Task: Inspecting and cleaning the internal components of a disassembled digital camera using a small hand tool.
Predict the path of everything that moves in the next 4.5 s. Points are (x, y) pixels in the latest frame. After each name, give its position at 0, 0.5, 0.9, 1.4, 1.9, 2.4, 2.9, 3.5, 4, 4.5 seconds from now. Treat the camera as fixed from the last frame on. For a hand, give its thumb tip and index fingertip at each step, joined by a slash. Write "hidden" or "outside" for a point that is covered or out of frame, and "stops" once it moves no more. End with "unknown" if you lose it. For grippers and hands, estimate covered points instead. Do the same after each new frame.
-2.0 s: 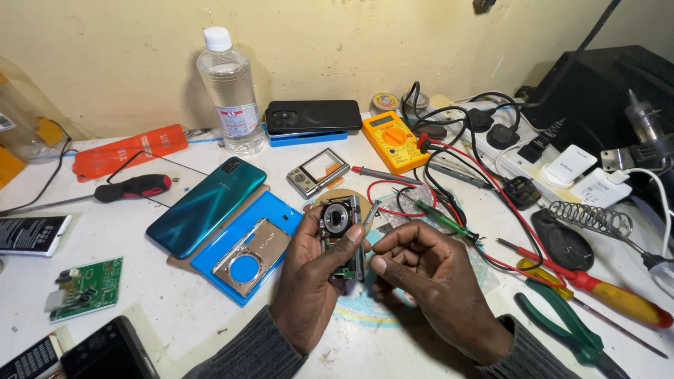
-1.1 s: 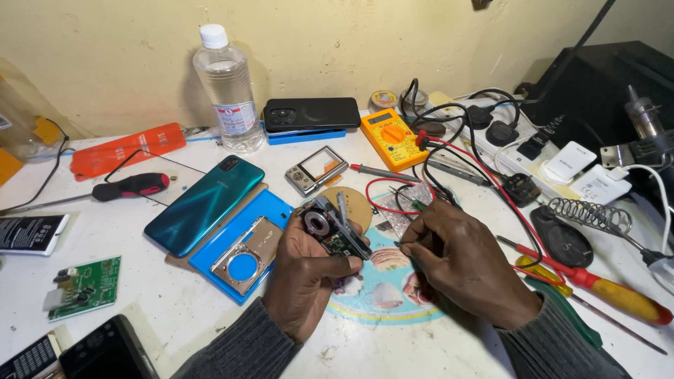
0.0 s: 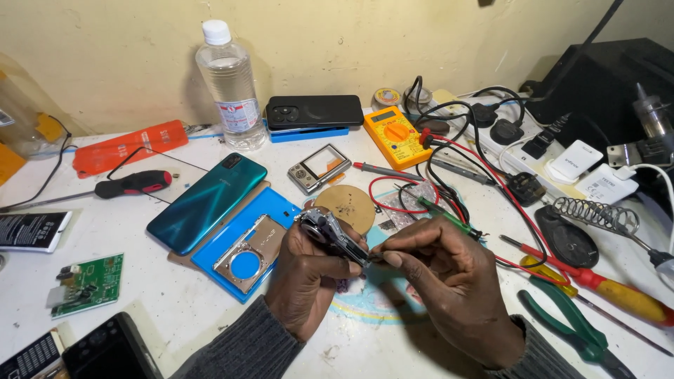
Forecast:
disassembled digital camera body: (333, 236) (334, 235) (334, 235) (333, 236) (339, 234) (340, 233) (348, 238) (346, 238) (344, 236) (340, 235)
small camera battery: hidden hidden hidden hidden hidden hidden hidden (389, 242) (386, 182) (318, 155)
small thin metal screwdriver bit: (376, 258) (376, 257) (379, 255) (378, 258) (393, 231) hidden hidden hidden hidden hidden
left hand: (358, 271)/(348, 232) (362, 268)/(351, 228) (364, 265)/(353, 229) (361, 266)/(340, 216) (368, 265)/(334, 200) (371, 260)/(331, 200) (381, 267)/(345, 201) (379, 271)/(345, 202) (375, 266)/(335, 209) (373, 265)/(324, 206)
right hand: (393, 255)/(391, 247) (388, 260)/(391, 252) (393, 253)/(395, 245) (388, 259)/(392, 253) (410, 234)/(407, 223) (389, 244)/(385, 228) (385, 252)/(382, 241) (405, 237)/(390, 222) (393, 199)/(394, 167) (321, 165)/(324, 150)

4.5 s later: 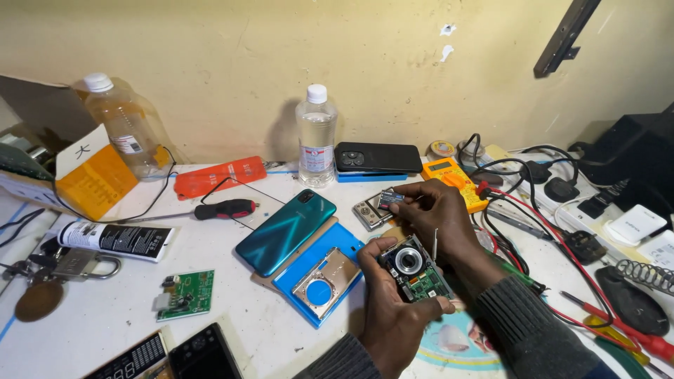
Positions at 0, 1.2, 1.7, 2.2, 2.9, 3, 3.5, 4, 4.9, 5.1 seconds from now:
disassembled digital camera body: (415, 273) (446, 268) (442, 272) (452, 274) (456, 276) (457, 277) (458, 281) (450, 276) (437, 276) (435, 276)
left hand: (449, 305)/(398, 244) (432, 266)/(430, 221) (421, 266)/(421, 231) (447, 279)/(443, 229) (465, 286)/(440, 242) (467, 289)/(442, 243) (468, 299)/(447, 247) (451, 288)/(441, 239) (422, 272)/(425, 233) (425, 266)/(422, 225)
right hand: (390, 206)/(392, 193) (470, 265)/(465, 265) (467, 270)/(464, 273) (472, 269)/(468, 273) (474, 277)/(470, 276) (474, 278)/(470, 278) (472, 286)/(476, 279) (469, 283)/(473, 272) (483, 272)/(488, 257) (479, 281)/(488, 266)

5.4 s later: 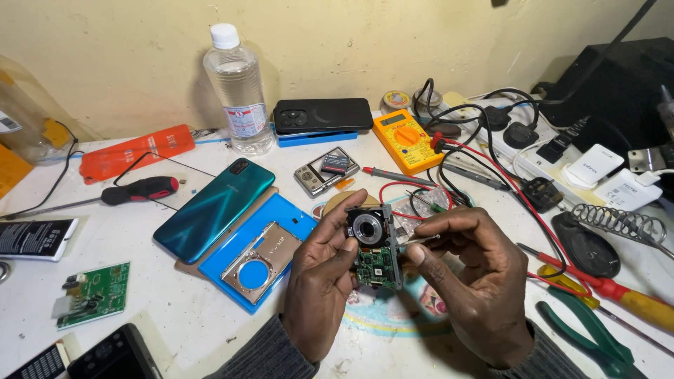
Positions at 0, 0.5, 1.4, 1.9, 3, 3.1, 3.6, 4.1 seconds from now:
disassembled digital camera body: (374, 246) (380, 248) (387, 250) (390, 248) (370, 230) (373, 234) (372, 243) (374, 244)
small thin metal screwdriver bit: (420, 240) (422, 226) (421, 218) (420, 218) hidden hidden (405, 238) (403, 239)
left hand: (357, 236)/(361, 188) (363, 239)/(367, 195) (365, 242)/(370, 196) (360, 236)/(373, 192) (343, 218)/(355, 185) (352, 219)/(358, 191) (385, 248)/(362, 209) (387, 251)/(370, 211)
right hand: (412, 249)/(424, 230) (418, 237)/(425, 211) (423, 228)/(419, 201) (426, 225)/(418, 200) (436, 233)/(453, 240) (445, 234)/(444, 239) (413, 240)/(424, 232) (415, 242)/(428, 246)

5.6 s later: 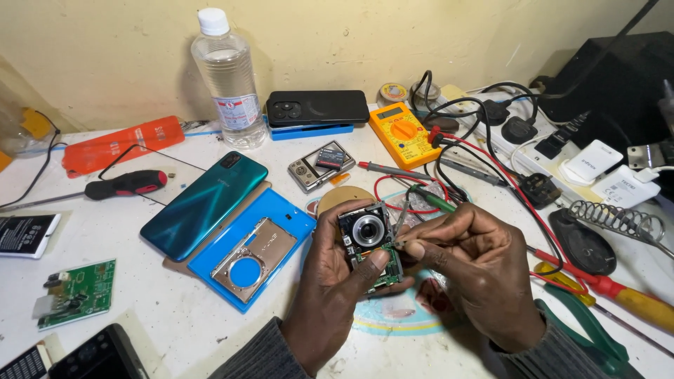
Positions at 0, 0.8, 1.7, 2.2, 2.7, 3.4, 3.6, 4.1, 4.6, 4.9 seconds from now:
left hand: (386, 252)/(371, 206) (383, 249)/(366, 208) (385, 251)/(367, 211) (385, 252)/(368, 211) (388, 256)/(379, 216) (392, 261)/(371, 209) (391, 261)/(370, 206) (386, 260)/(366, 206) (386, 270)/(371, 210) (389, 276)/(374, 207)
right hand: (411, 251)/(430, 245) (405, 241)/(420, 252) (408, 244)/(427, 245) (405, 246)/(419, 249) (410, 253)/(427, 247) (412, 250)/(406, 229) (397, 255)/(392, 250) (400, 272)/(386, 252) (398, 253)/(401, 242) (404, 245)/(401, 243)

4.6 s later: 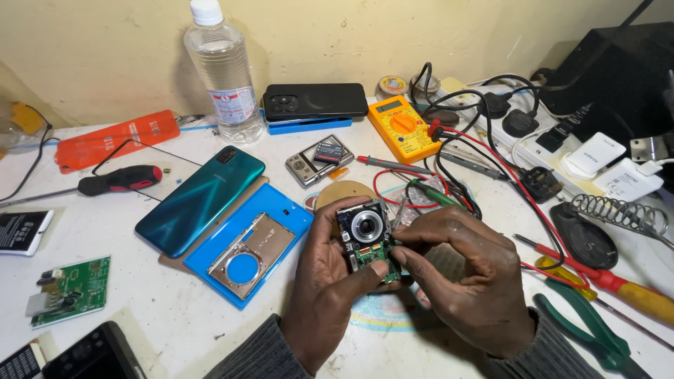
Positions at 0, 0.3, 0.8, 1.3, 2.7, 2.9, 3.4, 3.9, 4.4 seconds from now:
disassembled digital camera body: (369, 242) (372, 243) (371, 241) (387, 228) (384, 267) (387, 264) (381, 265) (390, 265) (392, 263)
black smartphone: (316, 100) (316, 100) (316, 100) (316, 100) (316, 100) (310, 99) (313, 100) (368, 105) (364, 108)
left hand: (384, 266)/(369, 205) (388, 272)/(372, 202) (386, 257)/(369, 199) (413, 251)/(365, 176) (371, 237)/(340, 225) (381, 238)/(341, 240) (408, 281)/(380, 239) (388, 235)/(374, 224) (388, 237)/(349, 235)
right hand: (396, 249)/(400, 237) (403, 241)/(400, 239) (399, 240)/(402, 227) (398, 256)/(394, 204) (383, 152)/(370, 144) (331, 120)/(333, 85) (310, 128)/(329, 94) (362, 128)/(408, 116) (363, 131)/(393, 105)

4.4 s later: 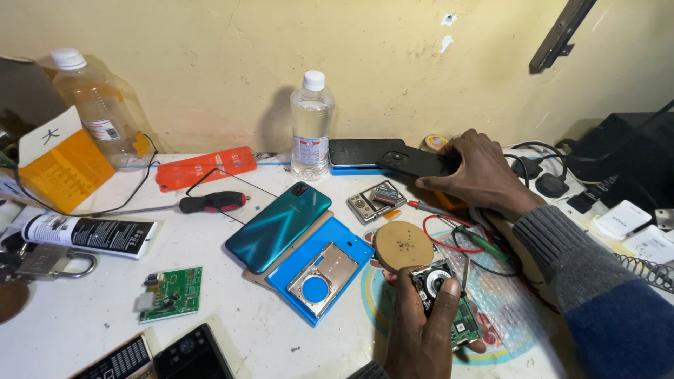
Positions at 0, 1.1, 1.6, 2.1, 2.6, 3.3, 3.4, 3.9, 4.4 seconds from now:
disassembled digital camera body: (447, 302) (449, 304) (448, 304) (448, 305) (449, 305) (440, 292) (439, 291) (433, 288) (432, 286)
black smartphone: (418, 162) (366, 148) (364, 149) (363, 155) (367, 157) (375, 158) stops
dark phone with silver edge: (365, 153) (365, 153) (350, 166) (350, 174) (355, 175) (373, 176) stops
left hand: (448, 277)/(402, 273) (451, 278)/(415, 270) (453, 276)/(406, 272) (451, 282)/(436, 275) (451, 281)/(433, 272) (413, 258)/(402, 255) (428, 260)/(441, 262) (468, 305)/(433, 252) (442, 295)/(439, 243)
right hand: (419, 182)/(444, 162) (379, 165)/(373, 138) (367, 166)/(364, 132) (366, 179)/(366, 143) (363, 183)/(364, 153) (427, 181)/(422, 155) (452, 208)/(443, 203) (481, 269)/(481, 259) (480, 327)/(477, 315)

